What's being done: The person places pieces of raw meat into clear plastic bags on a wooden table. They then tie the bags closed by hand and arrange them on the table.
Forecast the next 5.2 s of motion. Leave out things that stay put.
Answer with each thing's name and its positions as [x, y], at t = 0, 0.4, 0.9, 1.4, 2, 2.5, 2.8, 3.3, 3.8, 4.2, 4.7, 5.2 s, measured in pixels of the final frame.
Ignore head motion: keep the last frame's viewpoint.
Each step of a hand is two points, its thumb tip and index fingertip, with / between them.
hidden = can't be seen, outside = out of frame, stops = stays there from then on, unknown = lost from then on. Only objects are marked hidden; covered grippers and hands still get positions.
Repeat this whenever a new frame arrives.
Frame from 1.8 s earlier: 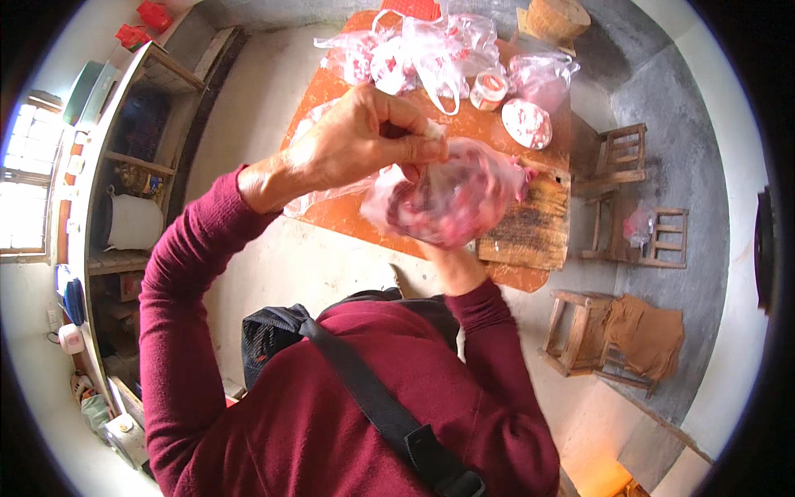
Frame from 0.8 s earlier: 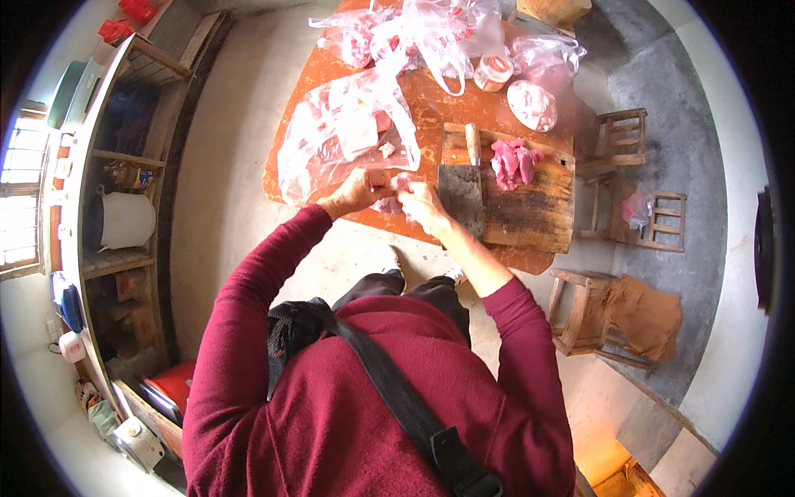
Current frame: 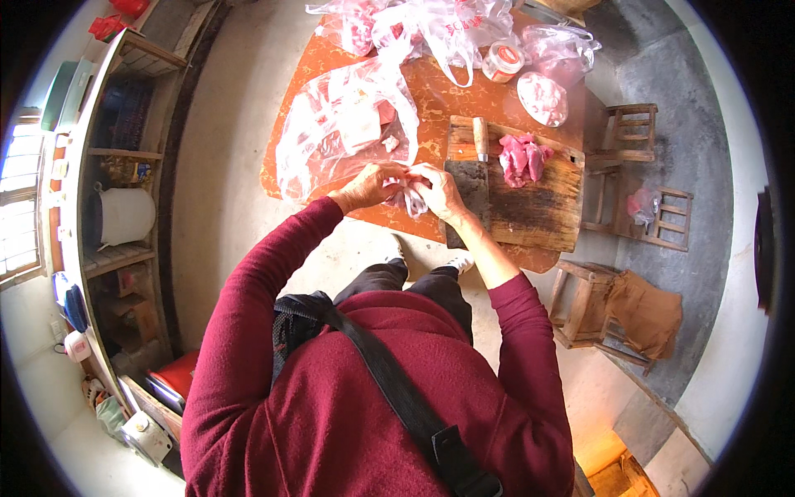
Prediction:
small clear bag of meat: [396, 32] [396, 32] [396, 32] [396, 32] [396, 32] [396, 32] [396, 32] [396, 32] [390, 29] [389, 17] [365, 47] [377, 54]
left hand: [400, 186]/[405, 180] [398, 178]/[401, 176] [394, 180]/[399, 178] [395, 183]/[401, 180] [399, 195]/[401, 186] [402, 194]/[408, 174] [397, 174]/[397, 159] [352, 151]/[355, 143] [282, 141]/[283, 135] [186, 163]/[186, 158] [179, 122]/[180, 118] [201, 54]/[203, 50]
right hand: [414, 183]/[411, 175] [407, 182]/[410, 176] [408, 185]/[410, 176] [406, 187]/[409, 183] [408, 186]/[413, 183] [425, 154]/[426, 154] [459, 94]/[464, 84] [433, 61]/[448, 40] [405, 13]/[405, 13] outside outside [387, 25]/[392, 31]

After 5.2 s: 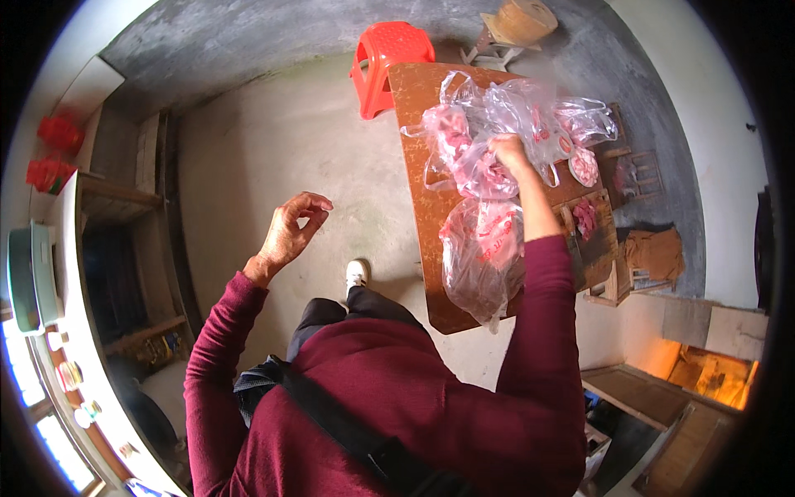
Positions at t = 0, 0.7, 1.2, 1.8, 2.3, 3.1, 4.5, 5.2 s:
small clear bag of meat: [484, 171] [448, 86] [463, 77] [476, 74] [484, 25] [530, 11] [455, 54] [461, 52]
left hand: [325, 216]/[329, 209] [423, 136]/[456, 85] [467, 116]/[477, 132] [468, 109]/[467, 121] [476, 58]/[484, 60] [539, 21]/[542, 26] [437, 84]/[442, 85] [443, 82]/[446, 85]
right hand: [489, 142]/[490, 145] [492, 55]/[508, 83] [551, 65]/[548, 80] [476, 102]/[489, 91] [485, 61]/[476, 69] [536, 38]/[536, 28] [444, 93]/[443, 96] [445, 82]/[450, 83]

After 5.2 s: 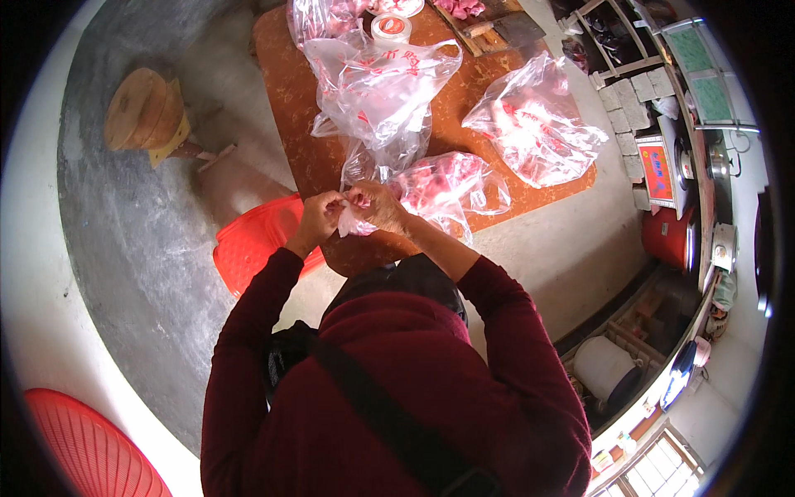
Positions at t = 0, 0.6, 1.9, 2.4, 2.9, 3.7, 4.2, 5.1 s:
small clear bag of meat: [442, 184] [442, 184] [442, 184] [442, 184] [454, 189] [467, 201] [464, 206] [456, 271]
left hand: [341, 206]/[344, 202] [346, 204]/[345, 202] [349, 218]/[352, 205] [379, 207]/[383, 193] [419, 206]/[425, 199] [454, 173]/[454, 171] [447, 174]/[448, 145] [462, 217]/[467, 188]
right hand: [351, 206]/[354, 201] [358, 207]/[350, 202] [361, 211]/[361, 206] [447, 222]/[470, 202] [486, 194]/[506, 186] [500, 170]/[504, 143] [483, 160]/[475, 162] [456, 171]/[458, 179]

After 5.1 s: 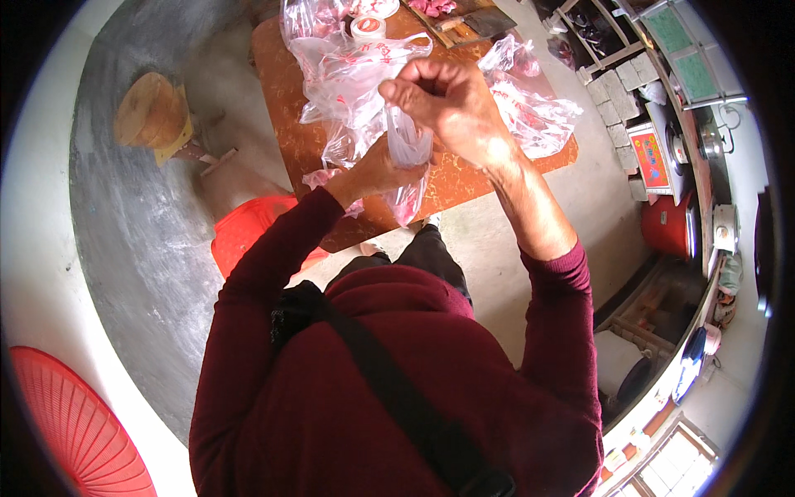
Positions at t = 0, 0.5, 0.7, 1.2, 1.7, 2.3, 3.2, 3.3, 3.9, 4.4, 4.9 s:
small clear bag of meat: [405, 189] [405, 172] [407, 172] [424, 156] [445, 108] [474, 63] [412, 175] [412, 176] [405, 181] [401, 179] [408, 174]
left hand: [428, 171]/[431, 146] [413, 137]/[420, 114] [419, 132]/[427, 117] [437, 129]/[442, 124] [459, 78]/[457, 71] [474, 6]/[464, 5] [420, 162]/[420, 157] [420, 162]/[419, 158] [403, 166]/[398, 163] [398, 161]/[396, 162] [408, 160]/[409, 158]
right hand: [386, 91]/[393, 103] [505, 58]/[507, 60] [451, 125]/[424, 98] [441, 112]/[445, 125] [476, 38]/[477, 31] [424, 28]/[427, 8] [425, 164]/[427, 169] [425, 163]/[426, 168] [407, 160]/[404, 154] [405, 158]/[403, 152] [418, 161]/[416, 153]

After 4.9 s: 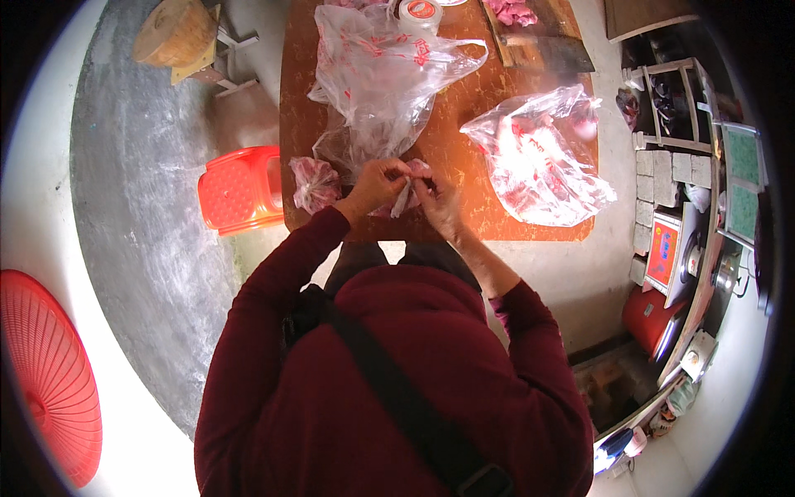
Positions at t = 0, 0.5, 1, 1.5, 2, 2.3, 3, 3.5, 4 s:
small clear bag of meat: [400, 194] [394, 197] [391, 198] [398, 198] [404, 197] [405, 196] [404, 196] [406, 197] [466, 229]
plastic carrier bag with red print: [385, 62] [385, 62] [385, 62] [385, 62] [374, 66] [316, 76] [281, 96] [282, 59] [386, 141]
left hand: [405, 179]/[407, 177] [403, 181]/[402, 178] [402, 181]/[406, 177] [399, 182]/[404, 171] [336, 111]/[344, 99] [342, 100]/[337, 70] [324, 131]/[309, 103] [270, 121]/[281, 86] [410, 232]/[426, 193]
right hand: [414, 186]/[415, 178] [413, 185]/[412, 180] [413, 183]/[414, 178] [418, 185]/[416, 177] [413, 210]/[404, 200] [413, 213]/[407, 202] [421, 208]/[413, 202] [431, 194]/[423, 188] [503, 229]/[509, 221]

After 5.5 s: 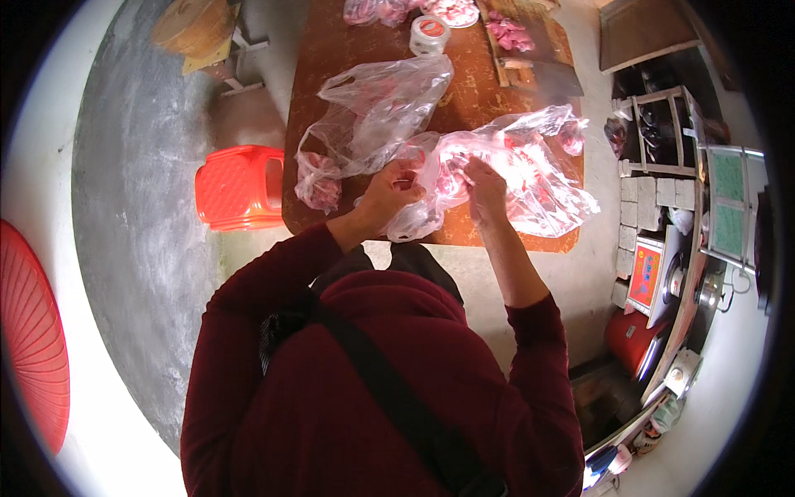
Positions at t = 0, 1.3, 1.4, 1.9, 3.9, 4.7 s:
small clear bag of meat: [318, 181] [421, 180] [426, 183] [411, 207] [352, 195] [340, 197]
small clear bag of meat: [450, 178] hidden hidden hidden [388, 199] [390, 195]
plastic carrier bag with red print: [422, 184] [405, 188] [403, 188] [424, 183] [374, 194] [375, 191]
left hand: [426, 194]/[425, 170] [382, 234]/[383, 205] [380, 232]/[380, 202] [392, 227]/[398, 181] [296, 213]/[327, 164] [281, 208]/[315, 163]
right hand: [467, 167]/[466, 158] [452, 171]/[443, 160] [460, 169]/[450, 159] [420, 194]/[410, 182] [406, 179]/[395, 165] [481, 205]/[482, 204]

